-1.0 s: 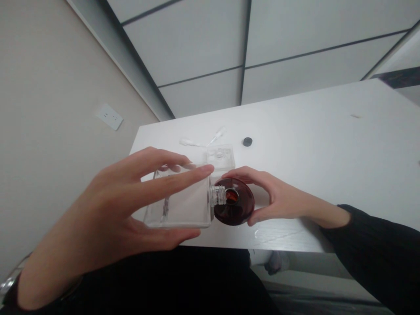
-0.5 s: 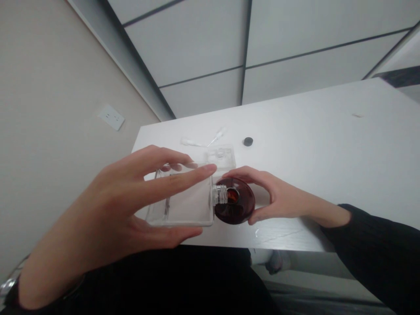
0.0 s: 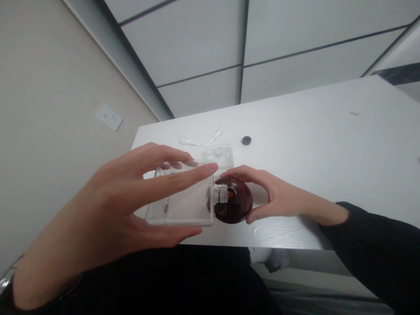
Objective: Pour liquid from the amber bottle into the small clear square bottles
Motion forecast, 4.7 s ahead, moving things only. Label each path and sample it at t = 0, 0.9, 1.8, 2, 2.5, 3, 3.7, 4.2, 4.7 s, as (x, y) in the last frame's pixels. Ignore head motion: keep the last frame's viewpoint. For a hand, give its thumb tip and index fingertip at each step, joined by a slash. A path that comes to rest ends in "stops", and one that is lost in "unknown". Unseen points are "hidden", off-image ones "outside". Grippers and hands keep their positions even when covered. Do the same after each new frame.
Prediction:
left hand: (189, 207)/(215, 168) (191, 210)/(219, 167) (194, 210)/(221, 167) (195, 211)/(221, 167) (194, 213)/(220, 167) (197, 208)/(226, 168) (202, 219)/(226, 170) (193, 215)/(220, 169) (188, 215)/(210, 169)

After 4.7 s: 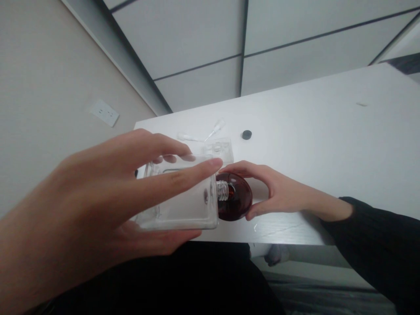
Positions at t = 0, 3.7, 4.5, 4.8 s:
clear square glass bottle: (178, 192) (181, 191) (189, 189) (189, 189)
left hand: (183, 217)/(206, 167) (186, 224)/(219, 175) (202, 218)/(224, 177) (199, 222)/(220, 178)
right hand: (240, 225)/(216, 176) (277, 147)/(291, 173) stops

